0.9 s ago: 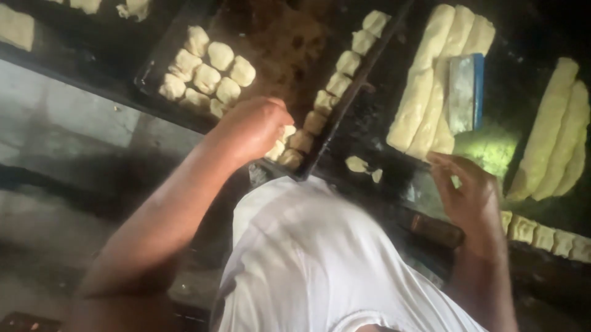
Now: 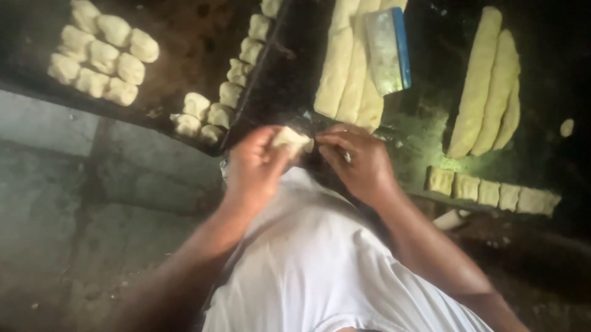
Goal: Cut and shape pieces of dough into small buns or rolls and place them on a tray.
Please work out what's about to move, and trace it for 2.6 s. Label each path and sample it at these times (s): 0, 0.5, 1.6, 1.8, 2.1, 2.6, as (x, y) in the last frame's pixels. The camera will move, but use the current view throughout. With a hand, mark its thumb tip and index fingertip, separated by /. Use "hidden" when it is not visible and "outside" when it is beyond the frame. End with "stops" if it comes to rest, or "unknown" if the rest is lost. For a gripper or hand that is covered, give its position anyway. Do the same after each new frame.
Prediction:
small dough piece: (291, 141) (189, 107) (316, 130) (331, 137) (332, 137) (283, 124)
left hand: (297, 150)/(299, 141) (192, 120)/(169, 85) (310, 130)/(324, 129) (310, 133)/(314, 125) (326, 153)/(310, 150) (287, 135)/(295, 121)
right hand: (327, 154)/(322, 140) (285, 143)/(285, 131) (320, 151)/(328, 141) (339, 138)/(338, 133) (338, 137)/(336, 127) (311, 148)/(308, 143)

